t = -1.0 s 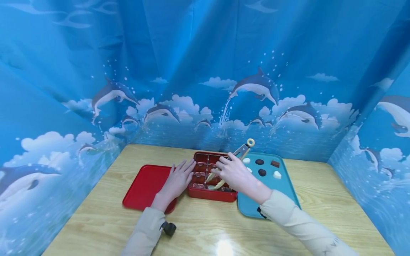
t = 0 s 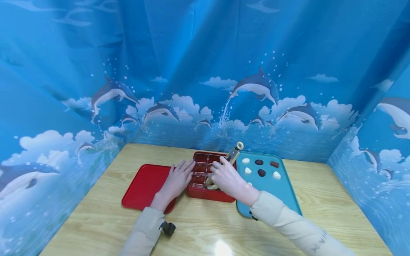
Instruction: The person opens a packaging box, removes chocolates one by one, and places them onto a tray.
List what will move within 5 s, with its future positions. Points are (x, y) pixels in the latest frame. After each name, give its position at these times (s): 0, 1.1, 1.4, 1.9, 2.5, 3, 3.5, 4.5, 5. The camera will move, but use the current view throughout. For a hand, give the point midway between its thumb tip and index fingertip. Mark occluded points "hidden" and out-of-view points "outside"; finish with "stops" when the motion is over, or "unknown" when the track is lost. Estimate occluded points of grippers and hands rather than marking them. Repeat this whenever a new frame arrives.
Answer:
cream-tipped metal tongs: (224, 166) (230, 164) (242, 165) (261, 173) (299, 181) (303, 187) (303, 187) (276, 171) (260, 163)
white oval chocolate: (210, 187) (210, 183) (212, 179) (223, 173) (258, 174) (263, 185) stops
right hand: (213, 178) (216, 173) (225, 170) (242, 172) (276, 176) (280, 184) (278, 182) (253, 171) (240, 171)

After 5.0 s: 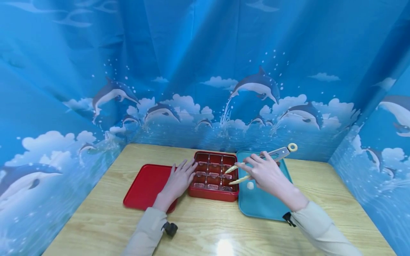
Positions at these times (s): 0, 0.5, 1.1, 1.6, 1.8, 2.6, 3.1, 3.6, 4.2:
cream-tipped metal tongs: (261, 162) (243, 164) (234, 166) (238, 166) (239, 165) (275, 170) (300, 179) (323, 190) (324, 194)
dark brown heart-shaped chocolate: (227, 188) (227, 188) (227, 188) (227, 187) (227, 186) (233, 170) (257, 168) (278, 179) (280, 187)
right hand: (241, 171) (232, 175) (230, 179) (233, 179) (232, 178) (253, 168) (278, 171) (297, 183) (299, 189)

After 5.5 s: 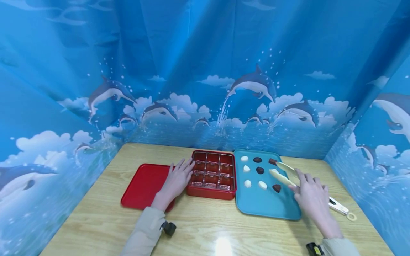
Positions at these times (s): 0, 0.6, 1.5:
cream-tipped metal tongs: (310, 191) (322, 193) (323, 199)
right hand: (293, 177) (311, 177) (312, 185)

